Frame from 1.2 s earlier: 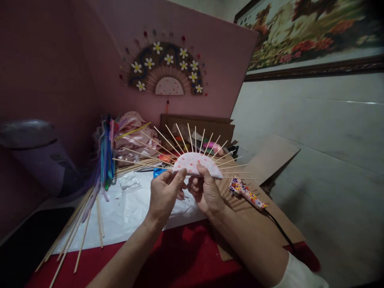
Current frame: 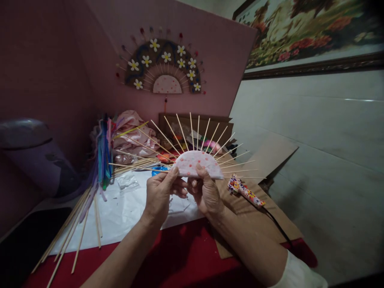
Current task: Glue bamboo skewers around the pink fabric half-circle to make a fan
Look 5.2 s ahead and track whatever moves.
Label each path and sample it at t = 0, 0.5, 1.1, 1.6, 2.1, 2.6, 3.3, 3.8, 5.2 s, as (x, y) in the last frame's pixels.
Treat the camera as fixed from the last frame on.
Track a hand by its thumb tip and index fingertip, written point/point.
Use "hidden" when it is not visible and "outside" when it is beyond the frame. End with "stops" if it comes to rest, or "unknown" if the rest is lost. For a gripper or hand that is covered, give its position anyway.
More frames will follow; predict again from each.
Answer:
pink fabric half-circle fan with bamboo skewers: (197, 163) (199, 163) (196, 164) (185, 162) (185, 163) (187, 157) (197, 156) (188, 165) (200, 158)
left hand: (181, 168)/(183, 177) (182, 169)/(183, 177) (176, 170)/(177, 174) (166, 166)/(168, 171) (166, 167)/(169, 171) (170, 164)/(171, 170) (176, 167)/(180, 169) (173, 167)/(169, 161) (191, 167)/(196, 163)
right hand: (197, 165)/(197, 177) (197, 165)/(199, 179) (204, 160)/(195, 174) (205, 158)/(200, 173) (206, 159)/(200, 174) (211, 160)/(200, 172) (210, 159)/(209, 152) (205, 167)/(204, 162) (204, 161)/(204, 156)

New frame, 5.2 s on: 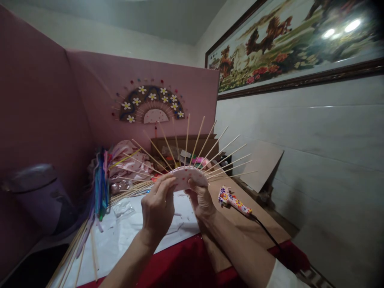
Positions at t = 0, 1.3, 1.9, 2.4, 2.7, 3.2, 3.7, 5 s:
pink fabric half-circle fan with bamboo skewers: (184, 178) (189, 178) (190, 178) (190, 177) (190, 176) (190, 179) (190, 179) (194, 173)
left hand: (175, 187)/(179, 183) (168, 179)/(174, 182) (177, 174)/(179, 172) (181, 177)/(184, 169) (178, 178)/(182, 171) (179, 177)/(180, 175) (181, 178)/(183, 178) (194, 183)/(189, 188)
right hand: (188, 180)/(189, 175) (189, 180)/(189, 172) (190, 178)/(192, 173) (187, 180)/(190, 173) (187, 181)/(189, 174) (186, 182)/(189, 175) (187, 181)/(192, 174) (195, 174)/(195, 171)

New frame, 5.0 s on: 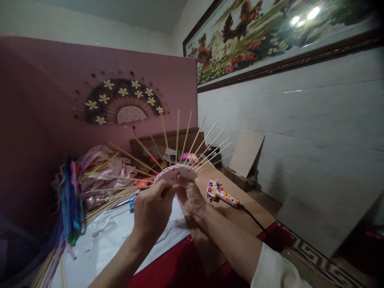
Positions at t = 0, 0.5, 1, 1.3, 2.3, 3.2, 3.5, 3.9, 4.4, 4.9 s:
pink fabric half-circle fan with bamboo skewers: (176, 174) (180, 172) (169, 175) (150, 178) (146, 227) (144, 232) (146, 223) (149, 207) (151, 184) (155, 197)
left hand: (176, 187)/(171, 193) (167, 192)/(163, 194) (155, 180)/(154, 178) (137, 184)/(135, 179) (125, 240)/(125, 234) (126, 253)/(128, 249) (127, 244)/(127, 239) (133, 222)/(131, 218) (137, 201)/(135, 195) (143, 204)/(145, 202)
right hand: (177, 176)/(177, 172) (184, 168)/(185, 164) (176, 177)/(174, 170) (175, 178)/(165, 176) (165, 256)/(170, 267) (169, 266)/(170, 268) (168, 243)/(172, 250) (169, 196)/(173, 193) (172, 176)/(168, 178) (171, 191)/(170, 188)

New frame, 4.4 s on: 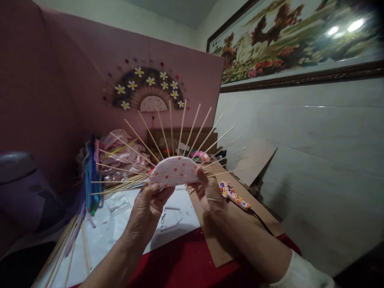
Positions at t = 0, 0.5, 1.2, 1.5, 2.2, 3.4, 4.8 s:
pink fabric half-circle fan with bamboo skewers: (176, 171) (174, 185) (171, 181) (173, 182) (175, 186) (175, 181) (177, 188)
left hand: (161, 184)/(159, 179) (164, 188)/(164, 187) (161, 186)/(160, 184) (163, 186)/(170, 191) (174, 192)/(174, 198) (159, 189)/(165, 201) (173, 193)/(172, 189)
right hand: (199, 167)/(191, 169) (189, 182)/(187, 179) (193, 180)/(182, 186) (187, 182)/(185, 192) (180, 189)/(179, 198) (195, 179)/(193, 196) (192, 182)/(192, 179)

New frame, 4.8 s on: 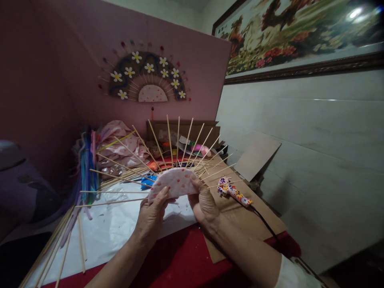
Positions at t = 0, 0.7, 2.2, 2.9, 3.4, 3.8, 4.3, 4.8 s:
pink fabric half-circle fan with bamboo skewers: (175, 182) (174, 184) (173, 186) (172, 183) (183, 181) (181, 182) stops
left hand: (170, 188)/(170, 183) (164, 185)/(163, 182) (162, 185)/(160, 180) (159, 183)/(159, 178) (175, 179)/(173, 177) (170, 182)/(171, 180) (168, 183)/(166, 179) (170, 182)/(170, 178)
right hand: (191, 176)/(191, 174) (193, 176)/(191, 175) (189, 179)/(187, 175) (192, 180)/(184, 175) (189, 178)/(190, 178) (185, 180)/(185, 180) (190, 178)/(187, 175) (189, 179)/(188, 174)

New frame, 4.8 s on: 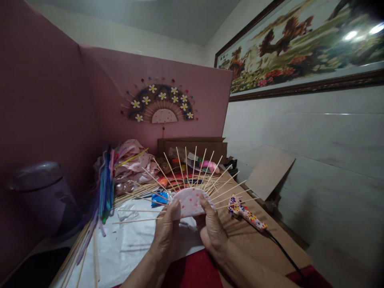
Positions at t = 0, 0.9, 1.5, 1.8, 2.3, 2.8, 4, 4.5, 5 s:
pink fabric half-circle fan with bamboo skewers: (190, 202) (187, 198) (186, 198) (187, 196) (186, 199) (187, 199) (178, 195) (176, 201) (176, 202)
left hand: (182, 199)/(181, 196) (179, 198)/(178, 195) (177, 197)/(176, 194) (177, 196)/(176, 193) (178, 198)/(177, 194) (177, 196)/(178, 192) (175, 201)/(172, 192) (181, 208)/(177, 194) (180, 207)/(177, 192)
right hand: (200, 197)/(198, 191) (201, 196)/(199, 197) (202, 195)/(199, 201) (202, 195)/(198, 198) (201, 195)/(198, 194) (202, 195)/(198, 192) (197, 201)/(184, 190) (201, 198)/(190, 197) (200, 202)/(191, 201)

